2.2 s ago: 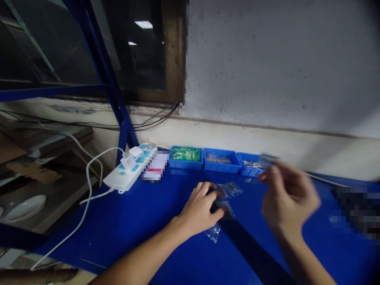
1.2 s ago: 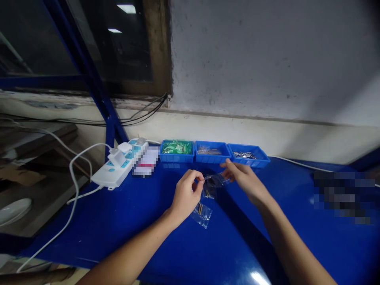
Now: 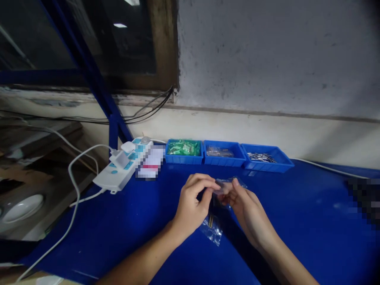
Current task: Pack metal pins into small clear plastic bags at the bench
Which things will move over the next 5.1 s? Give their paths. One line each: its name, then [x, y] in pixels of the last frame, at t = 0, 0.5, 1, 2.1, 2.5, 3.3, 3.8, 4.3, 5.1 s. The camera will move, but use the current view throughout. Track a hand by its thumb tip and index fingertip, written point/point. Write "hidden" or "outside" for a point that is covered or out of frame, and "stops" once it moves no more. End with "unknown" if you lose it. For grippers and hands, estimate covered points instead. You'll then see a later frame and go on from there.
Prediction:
small clear bag of pins: [223, 188] [222, 188] [217, 178] [220, 187] [222, 188] [215, 191] [219, 192] [217, 193] [225, 193]
left hand: [211, 188]/[220, 191] [216, 188]/[221, 195] [210, 183]/[212, 183] [211, 183]/[215, 189] [206, 185]/[214, 186] [211, 184]/[212, 183] [208, 191]/[216, 195] [210, 183]/[212, 203] [222, 203]/[227, 202]
right hand: [231, 182]/[220, 192] [225, 196]/[221, 193] [243, 178]/[236, 181] [228, 199]/[221, 195] [229, 191]/[216, 199] [225, 199]/[214, 192] [227, 188]/[219, 202] [228, 199]/[219, 190] [230, 186]/[230, 197]

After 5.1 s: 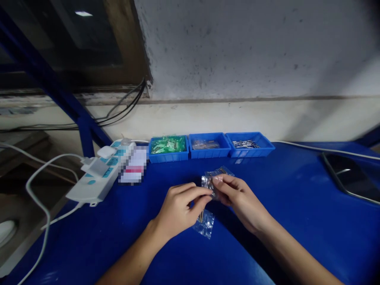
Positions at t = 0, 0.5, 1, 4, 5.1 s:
small clear bag of pins: [210, 186] [205, 189] [211, 184] [202, 194] [198, 185]
left hand: [208, 197]/[213, 195] [199, 178]/[203, 196] [203, 189]/[209, 189] [186, 192]/[190, 186] [190, 176]/[200, 189]
right hand: [214, 178]/[216, 189] [212, 196]/[206, 197] [215, 178]/[209, 187] [211, 194]/[197, 184] [211, 190]/[204, 190]

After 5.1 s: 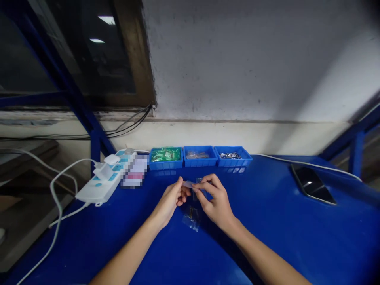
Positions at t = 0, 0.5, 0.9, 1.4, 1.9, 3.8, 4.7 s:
small clear bag of pins: [189, 185] [187, 188] [193, 190] [184, 183] [186, 192] [144, 117] hidden
small clear bag of pins: [192, 219] [192, 219] [192, 219] [192, 219] [192, 219] [192, 219] [186, 208]
left hand: [183, 178]/[191, 190] [185, 185]/[184, 187] [191, 196]/[194, 197] [182, 182]/[183, 184] [182, 182]/[190, 186] [160, 130]/[161, 119] [187, 199]/[188, 193]
right hand: [198, 189]/[193, 189] [195, 194]/[185, 192] [196, 184]/[192, 193] [189, 195]/[185, 189] [195, 192]/[185, 184] [196, 195]/[190, 189] [198, 188]/[195, 186]

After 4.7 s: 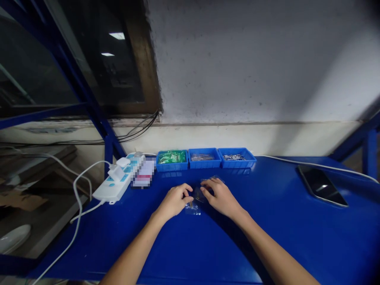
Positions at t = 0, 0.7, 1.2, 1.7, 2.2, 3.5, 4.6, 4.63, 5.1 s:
small clear bag of pins: [192, 207] [195, 187] [198, 186] [194, 183] [200, 185] [195, 185] [193, 189] [193, 190] [189, 183]
left hand: [193, 198]/[193, 193] [189, 186]/[190, 184] [193, 189]/[195, 194] [190, 184]/[191, 185] [194, 187]/[197, 191] [187, 180]/[192, 192] [189, 181]/[195, 189] [191, 182]/[194, 189] [185, 179]/[188, 182]
right hand: [203, 188]/[200, 186] [202, 188]/[199, 192] [203, 187]/[197, 185] [203, 187]/[196, 187] [204, 184]/[204, 187] [204, 188]/[200, 190] [201, 190]/[195, 187] [202, 191]/[195, 187] [230, 177]/[229, 170]

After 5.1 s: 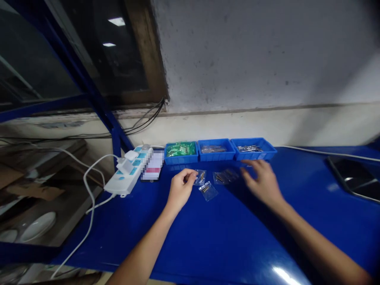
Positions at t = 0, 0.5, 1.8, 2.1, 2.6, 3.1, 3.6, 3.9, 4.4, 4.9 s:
small clear bag of pins: [199, 177] [210, 188] [206, 184] [199, 177] [211, 183] [209, 181] [206, 183] [211, 186] [206, 184] [201, 175]
left hand: [195, 173]/[197, 175] [207, 184]/[210, 188] [203, 179]/[205, 183] [194, 173]/[197, 174] [203, 183]/[210, 182] [199, 181]/[206, 182] [203, 180]/[202, 180] [210, 189]/[214, 191] [202, 178]/[204, 181] [196, 172]/[197, 173]
right hand: [244, 171]/[243, 163] [331, 175]/outside [289, 177]/[288, 182] [220, 169]/[228, 180] [215, 183]/[214, 174] [219, 182]/[219, 184] [214, 191]/[206, 190] [215, 181]/[211, 188] [220, 190]/[208, 187] [216, 192]/[210, 194]

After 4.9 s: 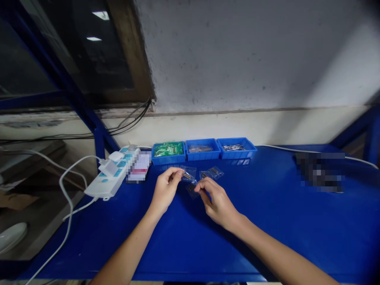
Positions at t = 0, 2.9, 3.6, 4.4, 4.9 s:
small clear bag of pins: [188, 174] [193, 180] [197, 176] [191, 177] [186, 174]
left hand: [183, 171]/[185, 172] [187, 179]/[192, 180] [191, 181]/[194, 178] [186, 174]/[186, 177] [183, 173]/[183, 175]

